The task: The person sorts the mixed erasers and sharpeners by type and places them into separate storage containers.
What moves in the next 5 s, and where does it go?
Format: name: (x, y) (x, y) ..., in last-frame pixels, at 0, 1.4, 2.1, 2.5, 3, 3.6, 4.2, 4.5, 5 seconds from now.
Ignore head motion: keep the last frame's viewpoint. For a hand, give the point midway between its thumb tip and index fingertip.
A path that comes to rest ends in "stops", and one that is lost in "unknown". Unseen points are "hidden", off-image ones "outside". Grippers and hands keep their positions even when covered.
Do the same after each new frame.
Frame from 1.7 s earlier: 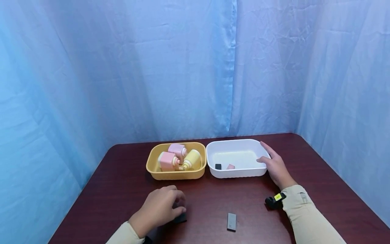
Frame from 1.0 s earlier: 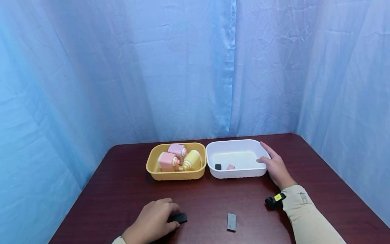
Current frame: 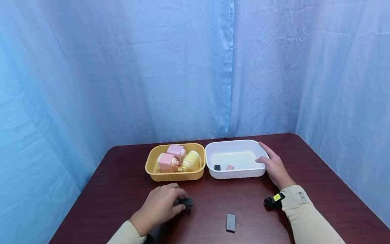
black rectangular eraser: (185, 203) (203, 171) (208, 161) (211, 156) (213, 153) (216, 155) (218, 157) (219, 159) (218, 161)
left hand: (189, 202) (208, 171) (212, 161) (215, 156) (216, 153) (220, 154) (221, 157) stops

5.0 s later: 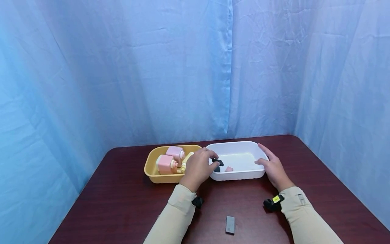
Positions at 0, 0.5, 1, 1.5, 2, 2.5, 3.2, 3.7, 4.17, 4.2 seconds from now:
black rectangular eraser: (217, 162) (213, 163) (215, 170) stops
left hand: (221, 160) (221, 159) (221, 159) (223, 162) (226, 171) (230, 187) (235, 212) (237, 226) stops

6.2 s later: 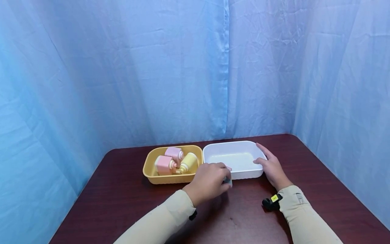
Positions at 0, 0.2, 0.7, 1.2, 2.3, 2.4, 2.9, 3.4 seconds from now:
gray rectangular eraser: (229, 180) (227, 177) (224, 171) (223, 166) (221, 164) (221, 164) (224, 169) (224, 169)
left hand: (233, 181) (232, 178) (229, 170) (230, 167) (226, 165) (227, 165) (225, 163) (218, 165)

